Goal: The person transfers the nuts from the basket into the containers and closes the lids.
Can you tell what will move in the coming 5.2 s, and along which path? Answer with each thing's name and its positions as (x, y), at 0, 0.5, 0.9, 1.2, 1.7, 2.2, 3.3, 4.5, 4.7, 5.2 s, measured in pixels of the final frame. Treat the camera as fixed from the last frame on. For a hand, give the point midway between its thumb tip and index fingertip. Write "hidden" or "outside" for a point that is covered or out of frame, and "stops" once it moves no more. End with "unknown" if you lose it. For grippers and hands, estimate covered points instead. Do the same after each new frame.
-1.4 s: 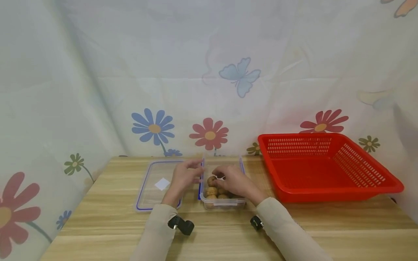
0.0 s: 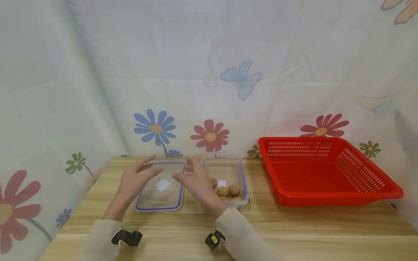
clear plastic lid with blue rim: (162, 186) (160, 186) (159, 187) (158, 189) (151, 187) (152, 179) (193, 167) (222, 164) (222, 162) (222, 150)
left hand: (156, 160) (148, 168) (144, 177) (139, 181) (131, 176) (132, 168) (169, 155) (195, 156) (196, 156) (195, 150)
right hand: (177, 163) (173, 172) (173, 177) (175, 180) (171, 182) (174, 172) (212, 159) (239, 155) stops

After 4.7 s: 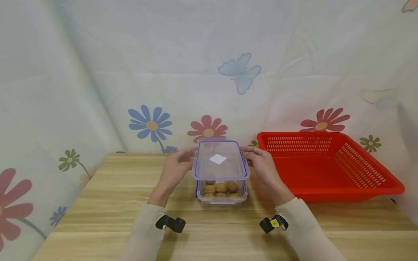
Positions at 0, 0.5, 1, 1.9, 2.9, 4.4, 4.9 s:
clear plastic lid with blue rim: (220, 159) (221, 148) (219, 142) (221, 156) (221, 167) (218, 172) (215, 172)
left hand: (193, 153) (193, 148) (192, 146) (195, 146) (198, 157) (196, 162) (194, 162)
right hand: (239, 150) (236, 150) (236, 145) (237, 145) (235, 156) (231, 162) (230, 163)

